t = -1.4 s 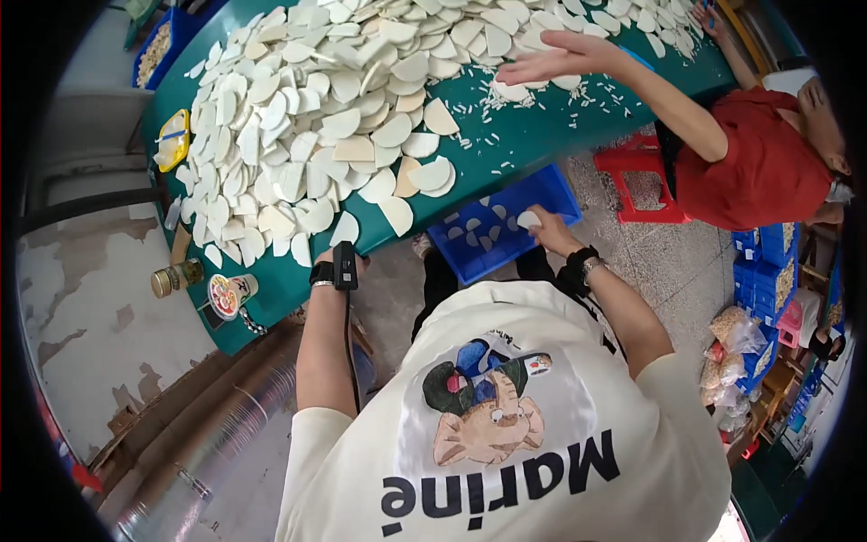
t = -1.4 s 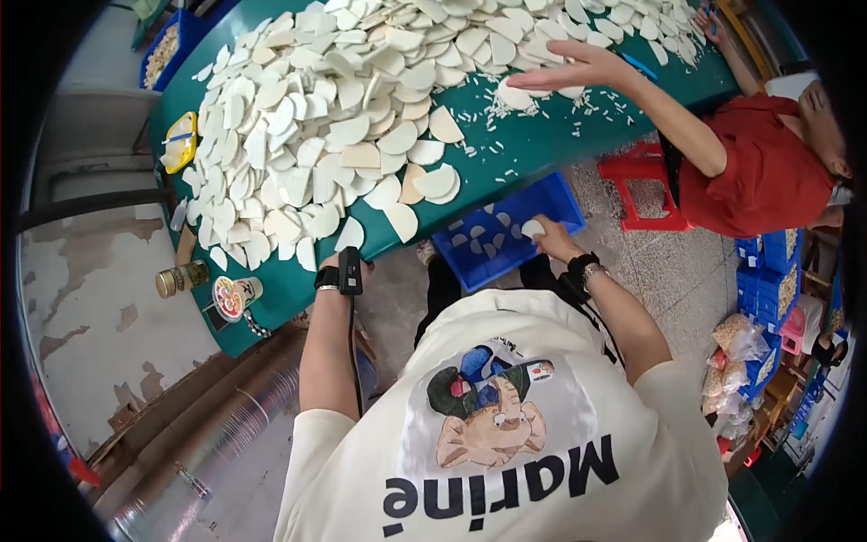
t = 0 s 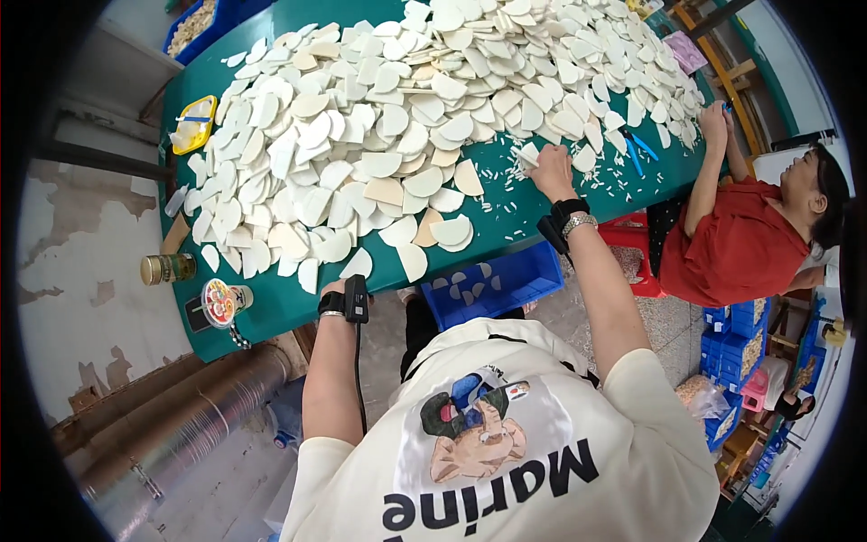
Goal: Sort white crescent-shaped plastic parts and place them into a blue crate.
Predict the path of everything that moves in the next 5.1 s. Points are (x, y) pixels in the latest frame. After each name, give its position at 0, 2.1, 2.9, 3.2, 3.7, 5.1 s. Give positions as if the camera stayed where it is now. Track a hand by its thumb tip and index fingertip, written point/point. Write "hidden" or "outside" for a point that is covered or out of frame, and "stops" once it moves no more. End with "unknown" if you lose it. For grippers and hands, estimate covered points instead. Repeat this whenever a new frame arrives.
small stack of white crescent parts: (527, 156) (548, 198) (569, 222) (545, 265) hidden hidden
left hand: (377, 288)/(373, 271) (448, 229)/(464, 216) (330, 312)/(337, 296) (342, 305)/(348, 291) (344, 301)/(349, 290) (334, 310)/(336, 299)
right hand: (529, 171)/(543, 154) (513, 192)/(524, 189) (549, 208)/(560, 197) (539, 258)/(543, 235) (567, 162)/(595, 165) (586, 141)/(592, 129)

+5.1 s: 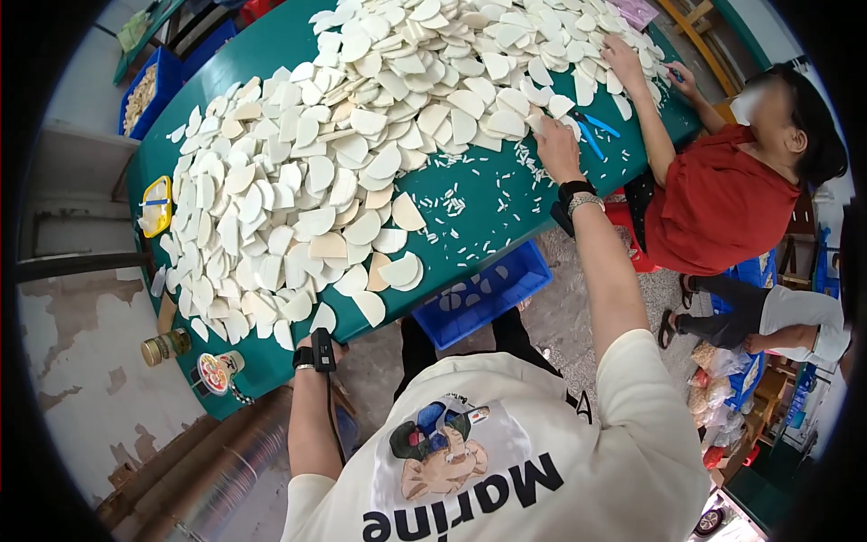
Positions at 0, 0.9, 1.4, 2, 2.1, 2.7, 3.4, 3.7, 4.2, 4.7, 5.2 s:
white crescent plastic part: (538, 123) (546, 170) hidden hidden hidden hidden hidden hidden hidden hidden hidden
small stack of white crescent parts: (402, 271) (402, 271) (402, 271) (436, 261) (464, 290) hidden hidden hidden hidden hidden hidden
white crescent plastic part: (370, 308) (370, 308) (370, 308) (370, 308) (370, 308) (391, 303) hidden hidden hidden hidden hidden
beige crescent plastic part: (378, 272) (378, 272) (378, 272) (378, 272) (378, 272) (394, 261) hidden hidden hidden hidden hidden
white crescent plastic part: (324, 318) (324, 318) (324, 318) (324, 318) (324, 318) (324, 318) (324, 318) (284, 327) hidden hidden hidden
left hand: (331, 343)/(331, 333) (328, 329)/(326, 318) (343, 323)/(339, 315) (347, 313)/(344, 310) (346, 311)/(344, 309) (344, 317)/(342, 318) (335, 336)/(341, 332) (283, 333)/(259, 321) (306, 301)/(279, 287) (376, 284)/(343, 268) (395, 303)/(383, 278)
right hand: (538, 135)/(543, 120) (553, 169)/(556, 148) (444, 227)/(441, 194) (449, 265)/(447, 251) (478, 292)/(472, 277) (395, 319)/(363, 295) (439, 309)/(419, 287) (328, 345)/(292, 336) (338, 319)/(310, 310) (402, 302)/(378, 291) (434, 317)/(417, 302)

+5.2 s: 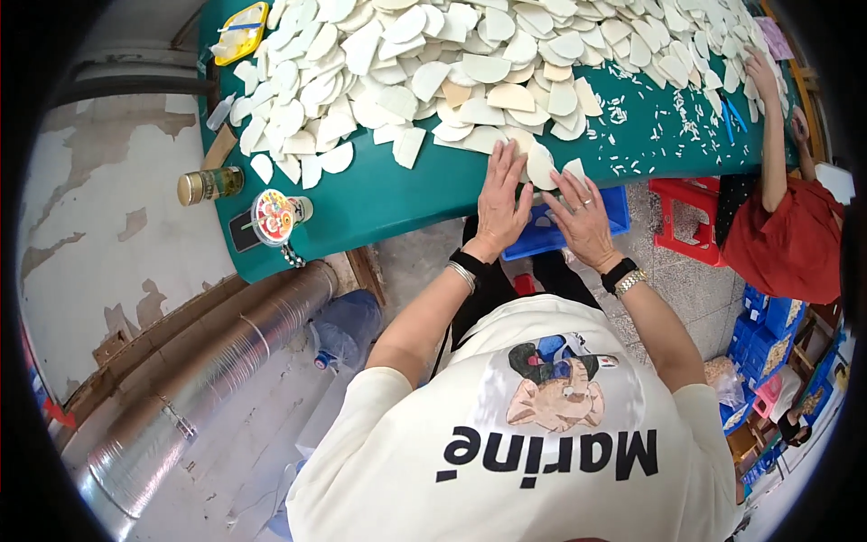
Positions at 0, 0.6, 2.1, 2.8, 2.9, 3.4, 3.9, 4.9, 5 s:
handful of white and cream crescent parts: (512, 133) (507, 131) (515, 136) (512, 139) (512, 140) (501, 141) (547, 168) hidden hidden
left hand: (528, 187)/(525, 157) (479, 151)/(450, 120) (503, 143)/(483, 113) (505, 141)/(490, 114) (504, 140)/(489, 114) (498, 143)/(483, 119) (556, 187)/(547, 156) (562, 184)/(558, 163) (564, 183)/(560, 166)
right hand: (557, 216)/(548, 195) (515, 120)/(530, 84) (518, 128)/(524, 91) (526, 124)/(517, 92) (523, 122)/(515, 91) (512, 121)/(513, 98) (569, 189)/(566, 155) (598, 156)/(609, 122) (594, 154)/(599, 119)

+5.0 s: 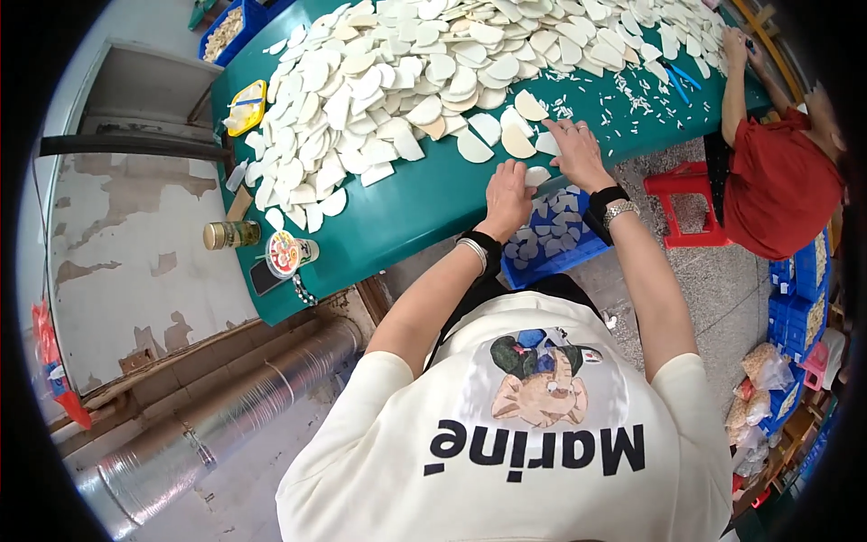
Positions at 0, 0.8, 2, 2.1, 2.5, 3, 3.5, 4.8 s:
cream crescent plastic part: (530, 106) (530, 106) (530, 106) (530, 106) (530, 106) (514, 182) hidden hidden
small stack of white crescent parts: (478, 138) (487, 142) (485, 171) (514, 188) hidden hidden hidden hidden
small stack of cream crescent parts: (516, 135) (516, 135) (540, 179) (563, 206) hidden hidden hidden hidden
left hand: (534, 191)/(525, 175) (485, 155)/(502, 123) (491, 167)/(491, 167) (519, 185)/(521, 186) (460, 178)/(466, 178) (419, 204)/(428, 204) (399, 229)/(408, 230) (382, 160)/(370, 160)
right hand: (556, 158)/(551, 124) (552, 187)/(563, 170) (543, 190)/(552, 177) (563, 216)/(572, 205) (539, 119)/(549, 109) (517, 196)/(526, 186) (554, 211)/(531, 189) (416, 130)/(445, 122)

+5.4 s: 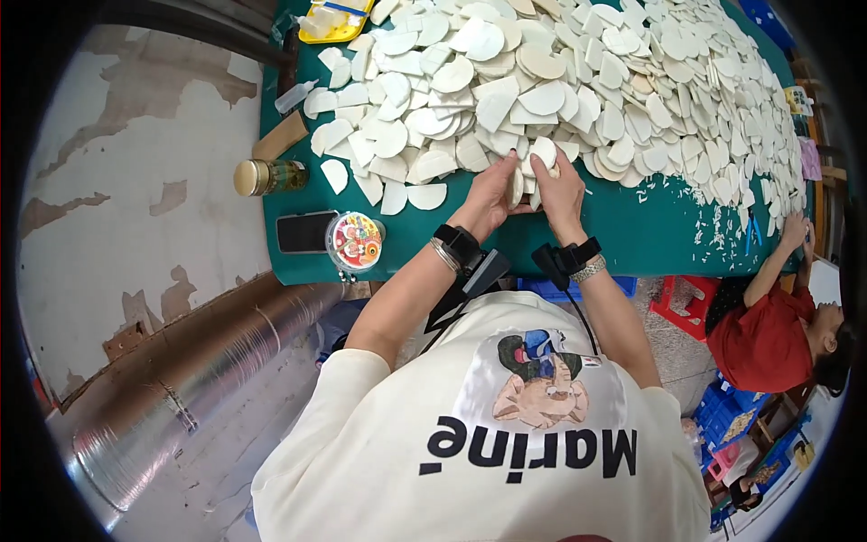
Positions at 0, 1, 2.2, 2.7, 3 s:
handful of white crescent parts: (531, 173) (646, 294) hidden hidden hidden
left hand: (516, 154)/(526, 161) (641, 286)/(646, 292) (485, 108)/(531, 133) (484, 97)/(524, 102) (482, 106)/(532, 116)
right hand: (535, 158)/(547, 146) (650, 301)/(661, 292) (493, 55)/(499, 28) (511, 82)/(515, 54) (511, 92)/(518, 65)

